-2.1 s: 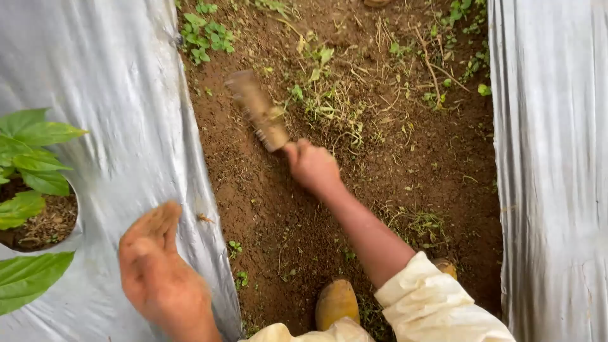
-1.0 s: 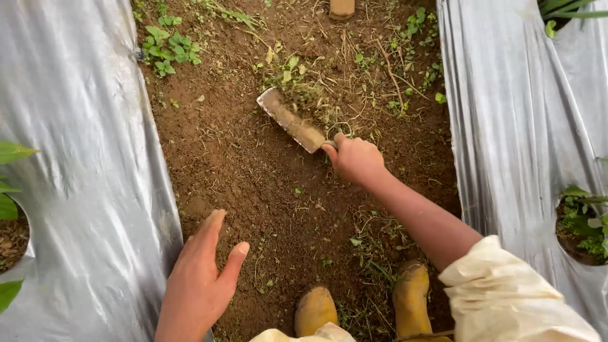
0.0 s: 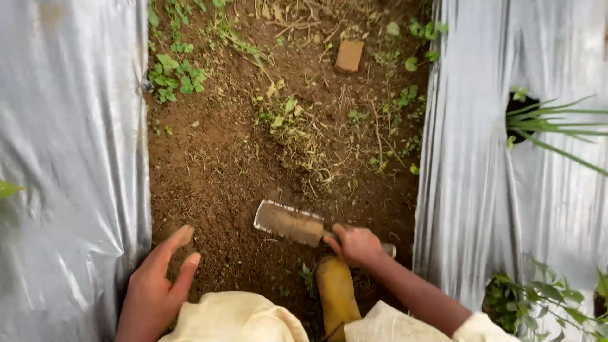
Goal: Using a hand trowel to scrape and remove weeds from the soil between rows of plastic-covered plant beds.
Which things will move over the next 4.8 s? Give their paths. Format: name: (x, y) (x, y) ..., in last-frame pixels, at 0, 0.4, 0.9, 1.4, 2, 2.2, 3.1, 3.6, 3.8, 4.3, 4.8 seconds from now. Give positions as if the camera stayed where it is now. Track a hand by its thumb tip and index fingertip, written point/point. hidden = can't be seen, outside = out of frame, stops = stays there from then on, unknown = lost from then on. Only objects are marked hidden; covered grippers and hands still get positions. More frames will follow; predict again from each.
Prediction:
hand trowel with a flat rectangular blade: (302, 228) (305, 173) (291, 196) (324, 128) (283, 184) (320, 125) (298, 150) (283, 155) (241, 170) (180, 151) (176, 96)
left hand: (195, 262)/(186, 231) (203, 261)/(198, 233) (209, 274)/(203, 247) (212, 274)/(205, 246) (214, 274)/(208, 248) (214, 278)/(208, 252) (215, 278)/(209, 251) (192, 274)/(186, 246) (142, 218)/(128, 195) (72, 164)/(41, 132) (76, 159)/(40, 128)
right hand: (327, 237)/(340, 235) (331, 188)/(339, 197) (317, 201)/(332, 204) (338, 152)/(343, 165) (311, 190)/(324, 198) (334, 145)/(342, 158) (324, 164)/(332, 177) (306, 170)/(314, 180) (271, 185)/(277, 198) (214, 171)/(218, 185) (200, 132)/(202, 149)

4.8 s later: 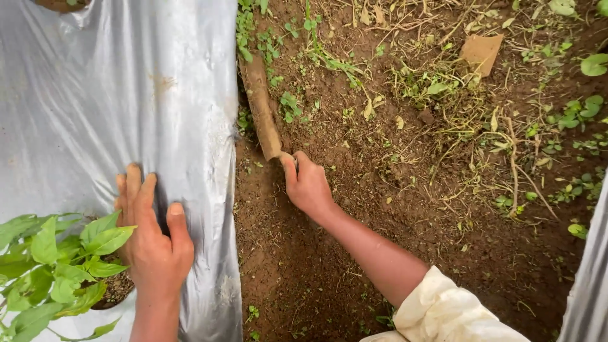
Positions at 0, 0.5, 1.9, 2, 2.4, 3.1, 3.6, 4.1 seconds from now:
hand trowel with a flat rectangular blade: (264, 123) (255, 117) (297, 30) (284, 41) (272, 78) (308, 70) (280, 100) (296, 115)
right hand: (284, 158)/(286, 173) (283, 150)/(292, 164) (312, 49)/(321, 74) (304, 67)/(302, 87) (299, 108)/(302, 128) (322, 100)/(325, 113) (301, 130)/(312, 140) (305, 150)/(313, 163)

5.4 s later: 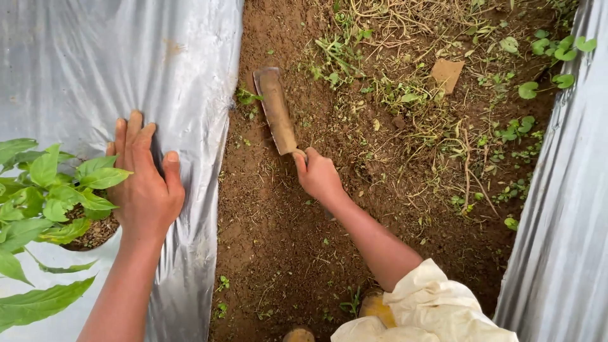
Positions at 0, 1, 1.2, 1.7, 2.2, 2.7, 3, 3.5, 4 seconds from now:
hand trowel with a flat rectangular blade: (279, 124) (360, 120) (309, 174) (313, 156) (266, 127) (329, 108) (351, 180) (393, 139) (402, 117)
left hand: (169, 152)/(152, 127) (170, 152)/(154, 125) (175, 148)/(158, 121) (178, 149)/(162, 124) (173, 152)/(166, 127) (167, 153)/(168, 128) (175, 151)/(172, 126) (180, 154)/(177, 133) (213, 169)/(216, 164)
right hand: (295, 154)/(301, 168) (363, 149)/(358, 164) (334, 195)/(338, 209) (328, 183)/(326, 197) (286, 156)/(287, 170) (338, 136)/(334, 150) (376, 201)/(384, 212) (414, 156)/(424, 172) (420, 139)/(426, 155)

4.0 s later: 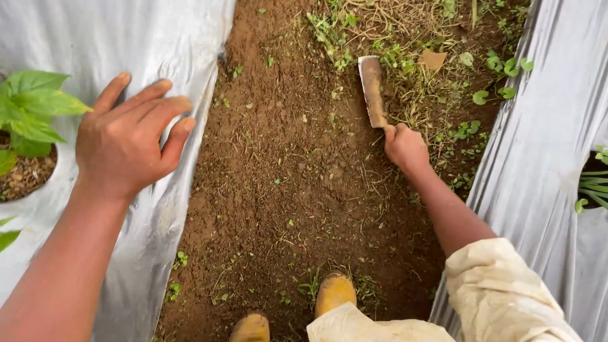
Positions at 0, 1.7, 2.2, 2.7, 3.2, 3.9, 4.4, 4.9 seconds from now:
hand trowel with a flat rectangular blade: (374, 104) (392, 171) (416, 178) (388, 188) (423, 243) (452, 212) (416, 221) (412, 220)
left hand: (186, 114)/(188, 110) (184, 116)/(174, 92) unknown
right hand: (388, 126)/(391, 143) (395, 216)/(400, 211) (417, 211)/(414, 219) (365, 213)/(366, 218) (405, 237)/(402, 243) (417, 219)/(408, 221) (386, 230)/(384, 236) (385, 236)/(394, 241)

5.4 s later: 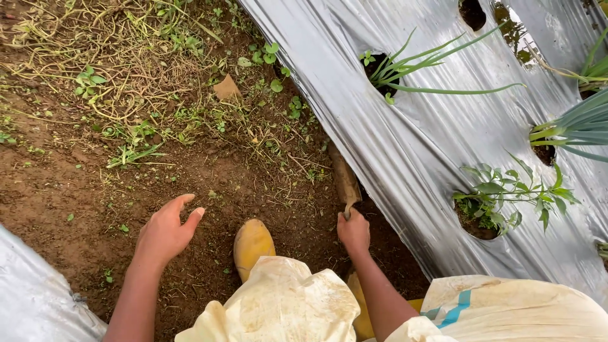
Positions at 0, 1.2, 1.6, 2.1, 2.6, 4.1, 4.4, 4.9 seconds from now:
hand trowel with a flat rectangular blade: (347, 185) (297, 163) (337, 158) (336, 136) (328, 140) (317, 181) (338, 181) (339, 186)
left hand: (202, 209)/(192, 197) (193, 201)/(186, 189) (196, 201)/(188, 192) (195, 202)/(188, 192) (196, 202)/(189, 193) (204, 204)/(196, 195) stops
right hand: (341, 214)/(350, 209) (296, 197)/(304, 200) (329, 178)/(336, 180) (329, 165)/(336, 170) (326, 168)/(336, 168) (310, 206)/(308, 217) (327, 208)/(327, 215) (336, 212)/(330, 221)

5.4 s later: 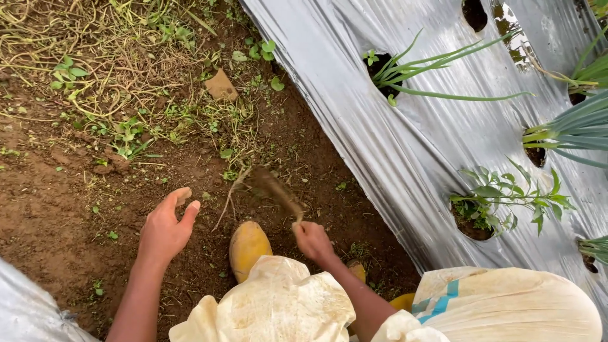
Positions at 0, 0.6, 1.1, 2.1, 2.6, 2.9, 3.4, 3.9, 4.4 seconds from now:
hand trowel with a flat rectangular blade: (283, 198) (323, 189) (348, 184) (313, 149) (319, 126) (319, 121) (308, 110) (248, 109) (309, 133)
left hand: (197, 203)/(188, 192) (209, 209)/(195, 196) (206, 201)/(194, 189) (199, 196)/(192, 187) (195, 195)/(188, 186) (196, 195)/(189, 187) (195, 195)/(190, 186) stops
right hand: (298, 220)/(299, 236) (316, 215)/(310, 229) (343, 205)/(344, 212) (315, 171)/(309, 191) (318, 145)/(310, 161) (316, 135)/(313, 152) (305, 134)/(307, 150) (254, 139)/(265, 149) (306, 163)/(300, 174)

